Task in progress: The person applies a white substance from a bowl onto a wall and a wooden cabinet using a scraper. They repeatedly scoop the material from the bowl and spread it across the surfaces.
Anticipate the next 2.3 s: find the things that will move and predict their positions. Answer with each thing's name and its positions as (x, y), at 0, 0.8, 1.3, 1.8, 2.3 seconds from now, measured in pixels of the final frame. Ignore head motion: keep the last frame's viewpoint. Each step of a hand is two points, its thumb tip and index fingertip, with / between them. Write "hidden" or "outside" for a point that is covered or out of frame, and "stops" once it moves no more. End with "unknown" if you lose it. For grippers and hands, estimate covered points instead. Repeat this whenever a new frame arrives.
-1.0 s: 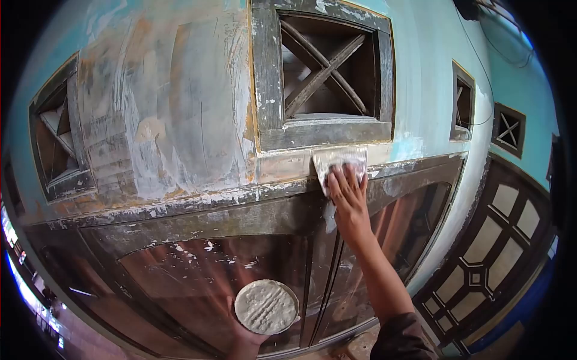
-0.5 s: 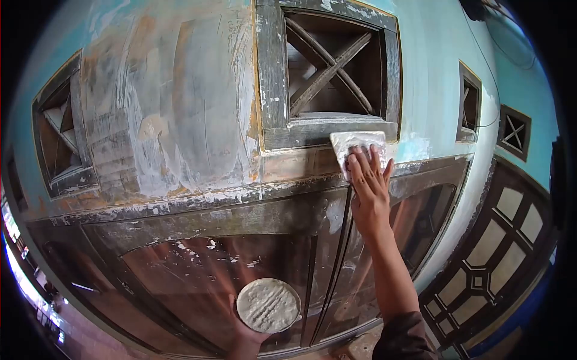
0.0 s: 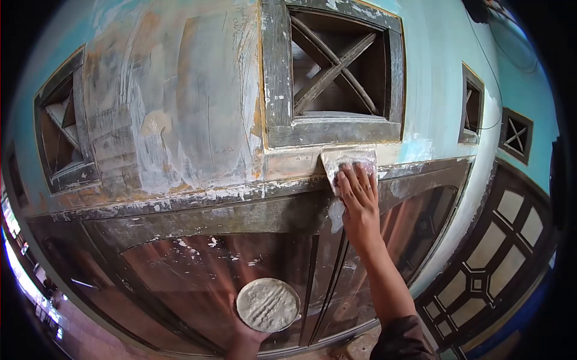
flat rectangular putty scraper: (349, 167) (355, 171) (372, 169) (343, 174) (345, 165)
right hand: (351, 200)/(340, 174) (356, 201)/(346, 176) (368, 199)/(366, 175) (338, 205)/(330, 177) (340, 196)/(330, 168)

